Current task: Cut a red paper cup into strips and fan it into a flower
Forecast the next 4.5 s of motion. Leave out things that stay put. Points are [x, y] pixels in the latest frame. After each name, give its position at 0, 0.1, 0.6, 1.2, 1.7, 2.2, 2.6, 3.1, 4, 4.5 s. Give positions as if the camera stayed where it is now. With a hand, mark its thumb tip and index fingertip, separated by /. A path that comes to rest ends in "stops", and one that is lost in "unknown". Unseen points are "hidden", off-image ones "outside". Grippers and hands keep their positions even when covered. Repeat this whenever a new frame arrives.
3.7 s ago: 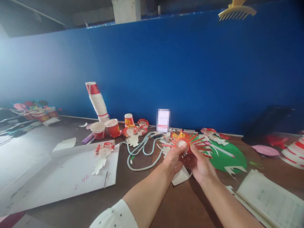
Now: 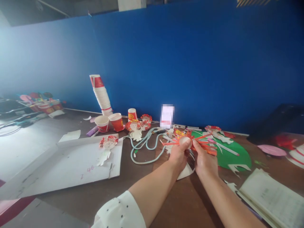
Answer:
red paper cup cut into fanned strips: [186, 141] [186, 141] [188, 143] [190, 144] [167, 132] [178, 154] [177, 162] [174, 169] [176, 167] [175, 164]
rectangular white paper piece: [185, 172] [185, 172] [185, 172] [185, 172] [180, 171] [195, 186] [210, 205] hidden hidden hidden
right hand: [194, 139]/[194, 141] [194, 139]/[193, 141] [217, 142]/[195, 142] [209, 151]/[196, 148] [183, 167]/[176, 155] [204, 189]/[208, 199] [197, 175]/[187, 164] [186, 182]/[176, 169] [185, 183]/[178, 171] [184, 182]/[176, 173]

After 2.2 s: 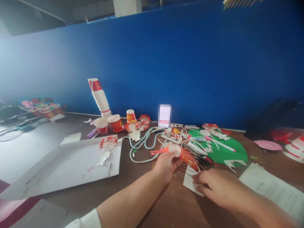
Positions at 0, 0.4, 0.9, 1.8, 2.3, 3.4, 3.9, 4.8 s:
red paper cup cut into fanned strips: [176, 152] [175, 160] [171, 166] [174, 164] [173, 161] [175, 165] [175, 167] [175, 157]
rectangular white paper piece: [191, 181] [204, 198] hidden hidden hidden hidden hidden hidden
left hand: [175, 151]/[176, 148] [175, 162]/[178, 162] [180, 185]/[185, 197] [172, 177]/[175, 174] [171, 180]/[174, 179] [171, 176]/[176, 170] [170, 177]/[173, 174] [170, 173]/[173, 163]
right hand: [201, 184]/[205, 194] [193, 171]/[184, 160] [184, 178]/[174, 167] [182, 180]/[176, 168] [181, 178]/[174, 170] [186, 174]/[176, 160] [185, 175]/[176, 162] [182, 167]/[176, 162]

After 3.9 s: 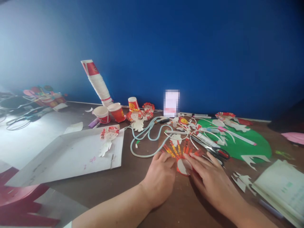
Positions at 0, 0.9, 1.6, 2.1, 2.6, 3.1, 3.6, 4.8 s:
red paper cup cut into fanned strips: [182, 160] [182, 150] [188, 149] [183, 145] stops
left hand: [176, 171]/[179, 167] [176, 166]/[179, 156] [183, 156]/[187, 149] [182, 161]/[186, 153] [182, 162]/[184, 157] [182, 162]/[185, 157] [184, 166]/[185, 158] [180, 160]/[185, 151]
right hand: [193, 170]/[183, 155] [190, 161]/[183, 155] [205, 151]/[196, 142] [194, 162]/[183, 151] [194, 162]/[184, 154] [195, 153]/[186, 144] [190, 154]/[184, 147] [189, 160]/[182, 150]

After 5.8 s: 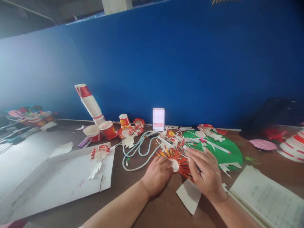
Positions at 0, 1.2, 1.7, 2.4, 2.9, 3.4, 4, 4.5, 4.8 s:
red paper cup cut into fanned strips: [175, 163] [167, 129] [171, 134] [165, 135] [160, 133] [159, 133] [158, 132] [161, 132] [161, 132]
left hand: [174, 172]/[173, 172] [169, 136]/[166, 137] [170, 136]/[169, 134] [166, 135]/[166, 134] [161, 132]/[161, 132] stops
right hand: [191, 159]/[186, 153] [169, 135]/[169, 133] unknown

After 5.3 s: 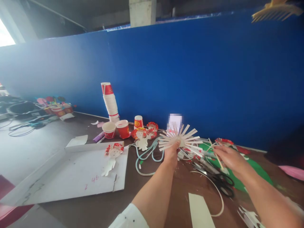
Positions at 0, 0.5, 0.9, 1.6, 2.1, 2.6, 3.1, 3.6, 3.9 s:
red paper cup cut into fanned strips: [180, 140] [180, 141] [178, 140] [179, 137] [192, 140] [193, 142] [194, 144] [198, 143] [191, 139]
thin wooden stick: hidden [234, 184] [221, 162] [184, 159] [199, 159] [201, 164] [201, 168] [205, 167] [207, 168]
left hand: [180, 139]/[177, 137] [180, 140]/[177, 137] [180, 139]/[174, 135] [181, 141]/[177, 140] [191, 146]/[187, 142] [197, 150]/[196, 148] [196, 152]/[196, 150] unknown

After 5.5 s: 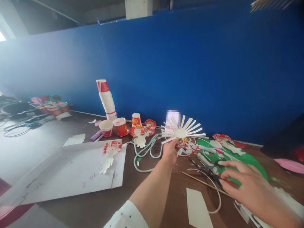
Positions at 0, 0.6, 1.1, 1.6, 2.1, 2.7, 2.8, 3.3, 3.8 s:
red paper cup cut into fanned strips: [181, 132] [182, 131] [184, 132] [187, 135] stops
left hand: [179, 137]/[177, 138] [180, 137]/[179, 137] [182, 138]/[181, 136] [185, 140]/[183, 139] [185, 141]/[184, 141] [185, 141]/[183, 141] [185, 141]/[183, 141] [186, 142]/[184, 141] [186, 141]/[186, 141]

